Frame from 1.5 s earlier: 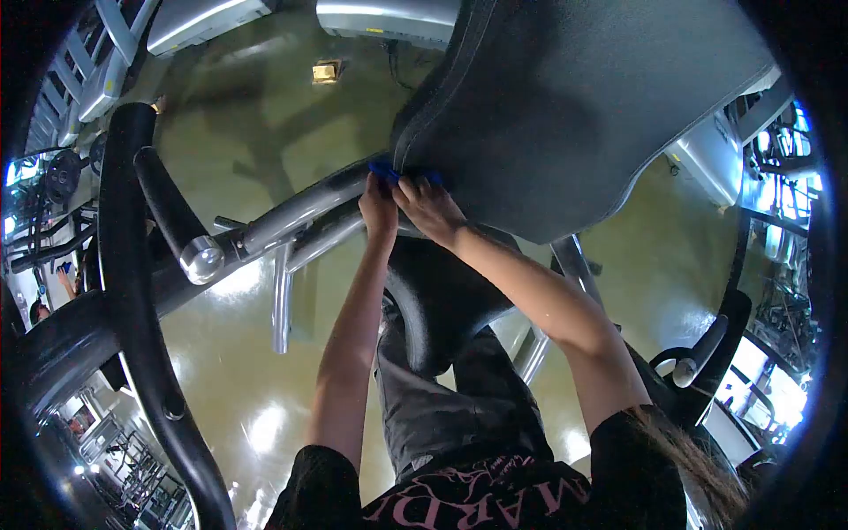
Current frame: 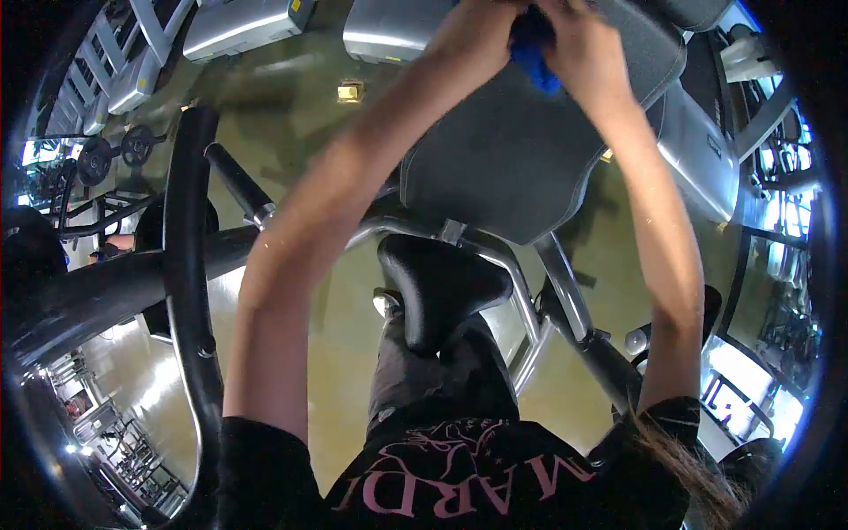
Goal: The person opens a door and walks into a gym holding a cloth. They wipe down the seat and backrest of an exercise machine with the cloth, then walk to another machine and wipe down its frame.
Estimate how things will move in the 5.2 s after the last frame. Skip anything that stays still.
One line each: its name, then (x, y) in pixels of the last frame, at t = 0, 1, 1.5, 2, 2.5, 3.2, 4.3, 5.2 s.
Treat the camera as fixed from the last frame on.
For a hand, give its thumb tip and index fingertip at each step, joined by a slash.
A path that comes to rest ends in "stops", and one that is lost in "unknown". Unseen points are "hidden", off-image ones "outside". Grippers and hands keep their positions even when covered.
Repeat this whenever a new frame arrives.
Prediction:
blue cloth: (533, 50) (431, 219) (533, 116) (586, 33) (536, 102) (463, 225) hidden (480, 232)
left hand: (506, 33)/(521, 4) (429, 215)/(431, 204) (487, 130)/(504, 106) outside (521, 104)/(534, 83) (460, 218)/(459, 209) unknown
right hand: (556, 31)/outside (438, 220)/(434, 212) (554, 142)/(546, 116) (619, 30)/outside (552, 114)/(549, 97) (470, 226)/(469, 215) unknown

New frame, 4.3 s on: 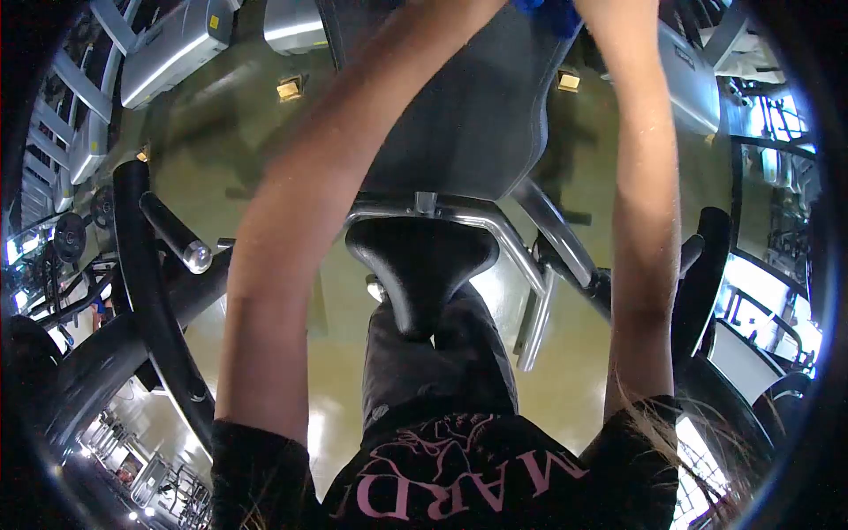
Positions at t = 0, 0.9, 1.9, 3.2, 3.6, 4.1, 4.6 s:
blue cloth: hidden (444, 199) (564, 13) (500, 180) (486, 187) (413, 183) (351, 206)

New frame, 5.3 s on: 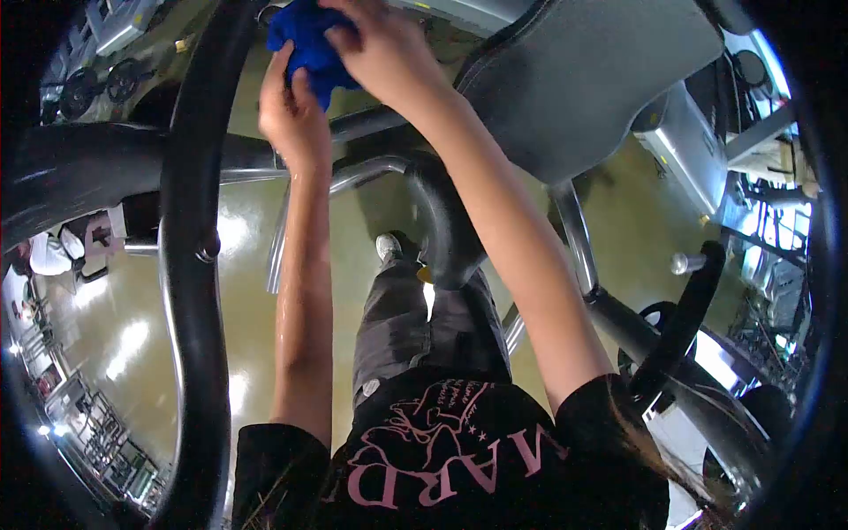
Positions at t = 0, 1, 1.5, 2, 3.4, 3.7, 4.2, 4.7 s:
blue cloth: (313, 46) (364, 29) (362, 54) (360, 86) (331, 445) (276, 451) (213, 430) (157, 389)
left hand: (305, 75)/(294, 50) (295, 35)/(278, 18) unknown
right hand: (344, 32)/(340, 2) (293, 36)/(297, 23) unknown

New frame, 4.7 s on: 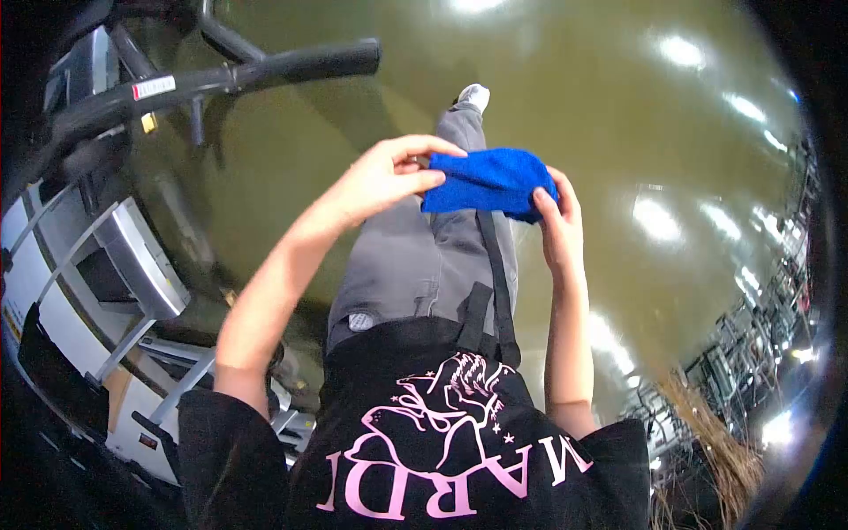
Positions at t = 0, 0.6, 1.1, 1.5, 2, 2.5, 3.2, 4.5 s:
blue cloth: (489, 183) (465, 319) (421, 354) (400, 354) (470, 368) (540, 419) (597, 432) (616, 421)
left hand: (442, 182)/(460, 159) (423, 329)/(437, 316) (388, 360)/(399, 350) (371, 358)/(381, 348) (458, 381)/(459, 356) (539, 427)/(534, 409) (598, 435)/(594, 427) (614, 425)/(614, 420)
right hand: (536, 188)/(534, 170) (493, 324)/(500, 305) (444, 358)/(452, 341) (419, 360)/(429, 344) (485, 372)/(488, 357) (547, 421)/(544, 413) (601, 430)/(599, 426) (664, 382)/(664, 379)

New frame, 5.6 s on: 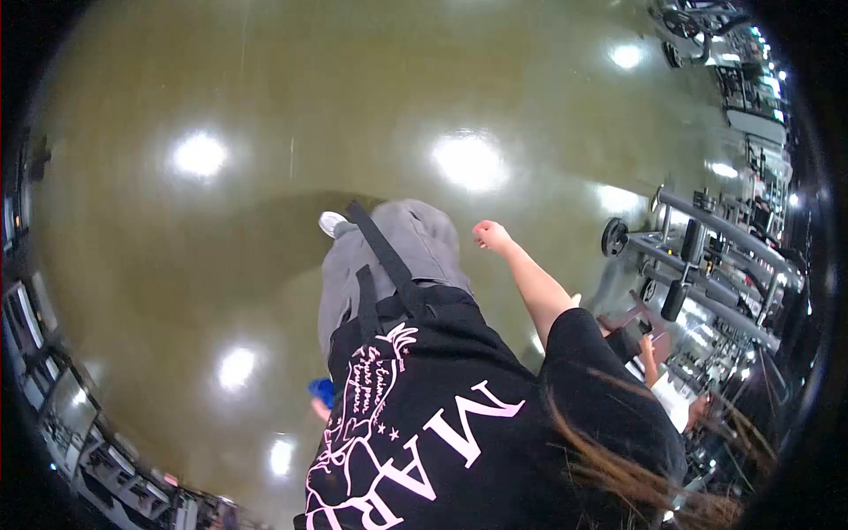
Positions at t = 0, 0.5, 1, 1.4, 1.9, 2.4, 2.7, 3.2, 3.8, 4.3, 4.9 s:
blue cloth: (322, 392) (449, 393) (620, 381) (638, 379) (642, 388) (641, 401) (638, 404) (645, 403) (661, 395) (673, 385) (693, 357)
left hand: (320, 397)/(327, 389) (444, 403)/(441, 391) (621, 382)/(618, 371) (634, 386)/(634, 375) (640, 392)/(636, 383) (639, 405)/(636, 399) (638, 409)/(632, 405) (643, 406)/(640, 404) (659, 399)/(656, 397) (672, 387)/(669, 387) (694, 359)/(691, 360)
right hand: (476, 230)/(473, 232) (573, 278)/(568, 279) (634, 377)/(627, 362) (643, 376)/(640, 369) (648, 388)/(646, 382) (645, 402)/(643, 395) (642, 405)/(638, 400) (647, 404)/(645, 399) (663, 395)/(662, 392) (674, 386)/(672, 385) (694, 358)/(691, 357)

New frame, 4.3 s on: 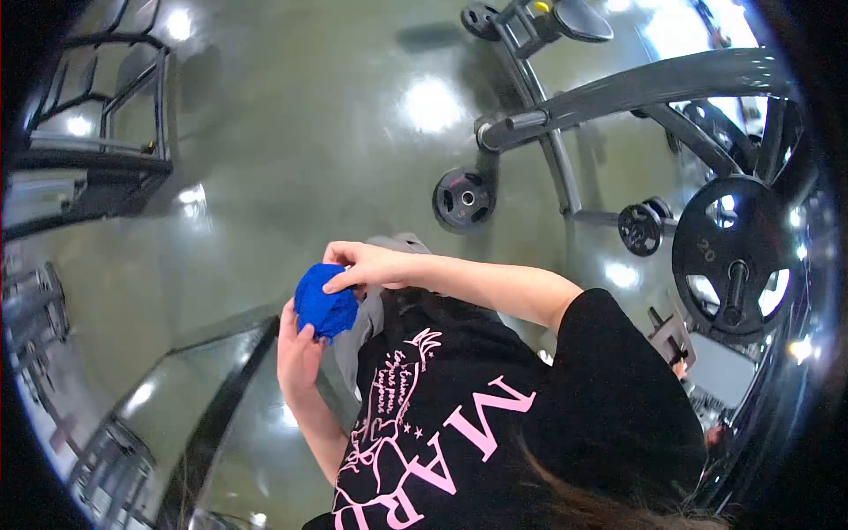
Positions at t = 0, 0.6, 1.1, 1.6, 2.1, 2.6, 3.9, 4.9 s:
blue cloth: (326, 301) (517, 414) (605, 419) (664, 374) (694, 325) (712, 296) (731, 179) (685, 34)
left hand: (310, 324)/(299, 293) (515, 429)/(495, 418) (606, 428)/(593, 424) (663, 384)/(652, 381) (695, 331)/(688, 331) (714, 300)/(709, 303) (733, 178)/(731, 182) (686, 34)/(686, 40)
right hand: (326, 288)/(327, 274) (523, 411)/(505, 396) (609, 418)/(598, 412) (670, 375)/(661, 371) (696, 327)/(688, 324) (716, 300)/(708, 301) (736, 183)/(731, 186) (690, 35)/(687, 39)

